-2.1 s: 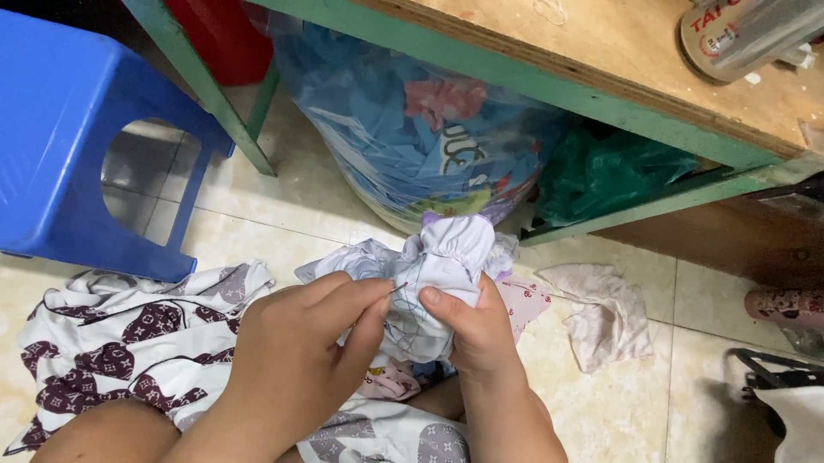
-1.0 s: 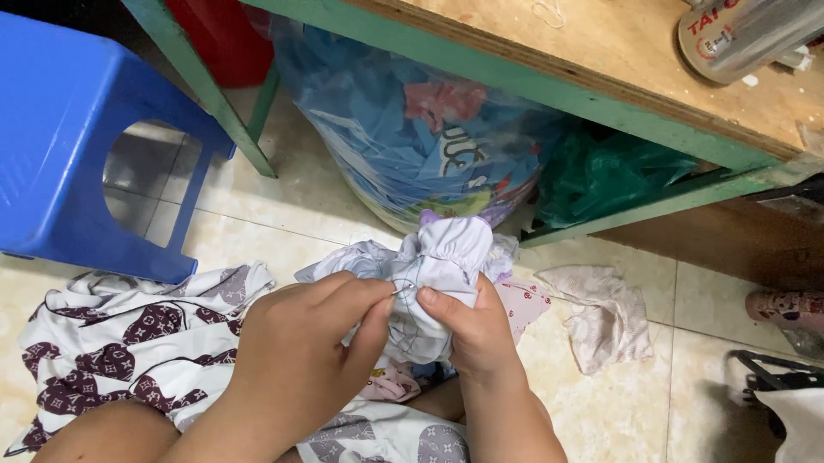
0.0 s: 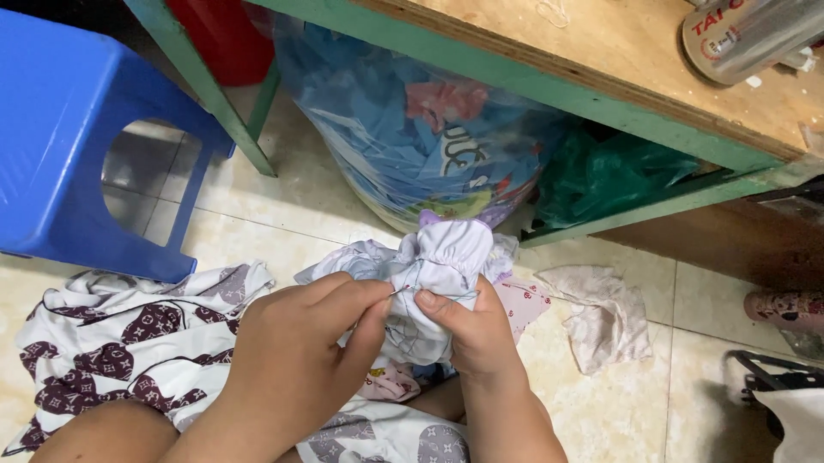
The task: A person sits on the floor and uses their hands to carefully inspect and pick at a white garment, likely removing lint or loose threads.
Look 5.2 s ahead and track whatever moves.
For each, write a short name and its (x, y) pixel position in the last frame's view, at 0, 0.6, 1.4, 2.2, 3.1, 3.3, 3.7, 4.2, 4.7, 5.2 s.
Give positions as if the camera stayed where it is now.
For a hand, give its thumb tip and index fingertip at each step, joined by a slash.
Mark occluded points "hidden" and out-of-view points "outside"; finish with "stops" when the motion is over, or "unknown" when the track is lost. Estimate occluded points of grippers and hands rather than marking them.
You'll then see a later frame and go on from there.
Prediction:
pale lavender-white garment: (422, 284) (421, 284) (410, 287) (414, 287) (407, 286) stops
seam ripper with cream handle: (375, 307) (376, 314) hidden (371, 272) (362, 329) (367, 334) (366, 329) (363, 323) (367, 320) (355, 443)
left hand: (376, 312)/(386, 294) (378, 323)/(392, 302) outside (397, 284)/(394, 260) (364, 330)/(376, 307) (369, 342)/(386, 319) (372, 341)/(387, 326) (362, 322)/(375, 303) (369, 327)/(382, 311) outside
right hand: (429, 300)/(422, 271) (428, 300)/(423, 273) (427, 296)/(421, 268) (415, 308)/(407, 280) (427, 299)/(418, 274) (426, 299)/(418, 276) (424, 301)/(414, 273) (425, 297)/(417, 268) stops

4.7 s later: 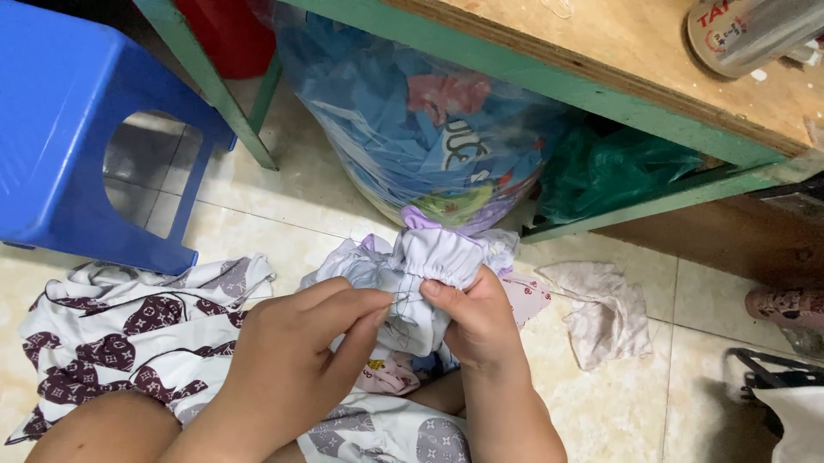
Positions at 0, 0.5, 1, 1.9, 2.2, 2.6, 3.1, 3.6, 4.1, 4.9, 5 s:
seam ripper with cream handle: (372, 314) (359, 437) (372, 306) (372, 305) (366, 346) (358, 411) (380, 309) (381, 306) (371, 358) (375, 307) (374, 307)
left hand: (374, 321)/(387, 305) outside/(346, 461) (371, 312)/(384, 296) (370, 312)/(386, 293) (384, 350)/(407, 338) (396, 421)/(424, 420) (382, 316)/(395, 289) (383, 308)/(397, 288) (389, 367)/(414, 349) (374, 315)/(393, 296) (374, 315)/(393, 296)
right hand: (430, 290)/(423, 263) (431, 286)/(424, 259) (432, 290)/(426, 258) (434, 292)/(425, 266) (433, 291)/(425, 261) (440, 280)/(436, 247) (440, 291)/(435, 248) (442, 290)/(435, 251) (437, 291)/(431, 253) (440, 297)/(432, 261) (438, 297)/(429, 261)

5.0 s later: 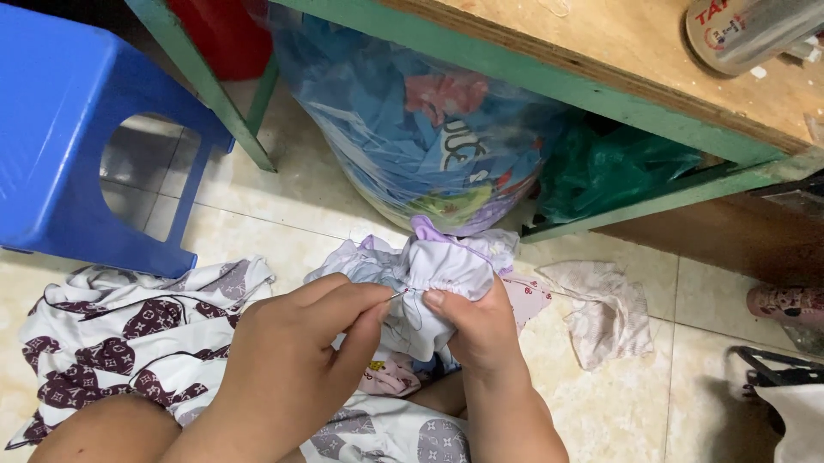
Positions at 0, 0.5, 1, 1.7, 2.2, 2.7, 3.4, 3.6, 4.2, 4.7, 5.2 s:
seam ripper with cream handle: (372, 310) (349, 418) (368, 303) (363, 299) (369, 316) (368, 323) (366, 324) (365, 324) (365, 322) (349, 373) (367, 321)
left hand: (372, 318)/(390, 299) (387, 433)/(391, 443) (400, 325)/(408, 280) (390, 308)/(383, 285) (375, 313)/(383, 303) (372, 323)/(382, 314) (370, 328)/(382, 321) (370, 329)/(381, 322) (368, 326)/(378, 316) (380, 375)/(398, 371) (369, 323)/(379, 316)
right hand: (436, 299)/(427, 263) (435, 291)/(431, 251) (427, 317)/(414, 283) (431, 283)/(426, 268) (437, 287)/(430, 273) (437, 294)/(426, 279) (439, 294)/(429, 285) stops

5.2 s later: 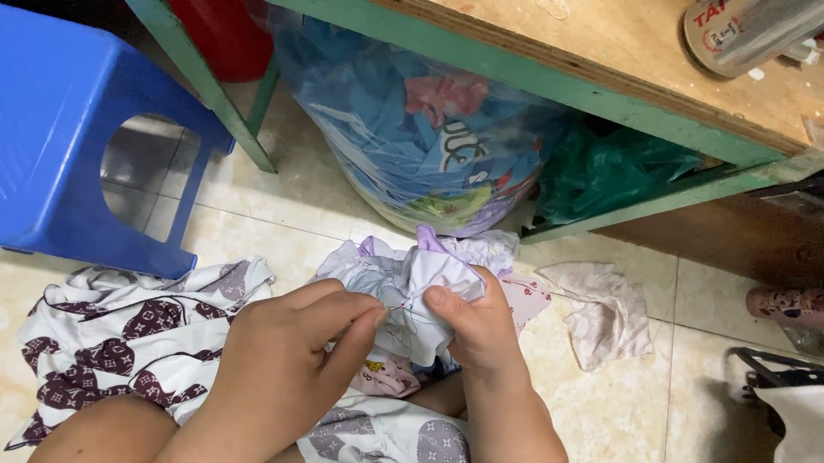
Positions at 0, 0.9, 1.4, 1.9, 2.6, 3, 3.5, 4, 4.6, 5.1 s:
seam ripper with cream handle: (367, 320) (374, 316) (378, 314) (377, 313) (368, 338) (375, 323) (382, 305) stops
left hand: (369, 322)/(378, 316) outside (381, 325)/(396, 299) (380, 318)/(396, 298) (393, 343)/(417, 325) outside/(384, 454) (385, 314)/(398, 292) (384, 312)/(397, 293) stops
right hand: (436, 295)/(429, 288) (433, 284)/(429, 274) (445, 279)/(434, 256) (441, 287)/(434, 272) (439, 287)/(431, 277) (432, 276)/(430, 226) (443, 282)/(437, 265) (440, 284)/(432, 270) (442, 285)/(434, 267) (440, 285)/(434, 275)

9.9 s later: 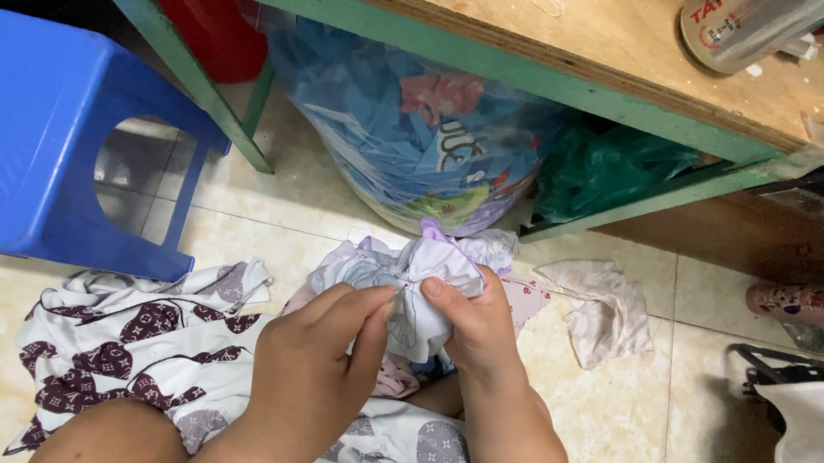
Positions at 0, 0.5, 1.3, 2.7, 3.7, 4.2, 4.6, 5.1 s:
seam ripper with cream handle: (380, 306) (357, 343) (389, 308) hidden hidden hidden hidden hidden
left hand: (383, 314)/(393, 294) (402, 351)/(415, 340) (391, 321)/(402, 286) (295, 337)/(294, 294) (396, 329)/(406, 280) (397, 328)/(407, 279) (406, 320)/(414, 283) (405, 322)/(413, 280)
right hand: (436, 287)/(428, 278) (434, 288)/(426, 274) (442, 281)/(430, 263) (439, 275)/(436, 228) (443, 274)/(432, 252) stops

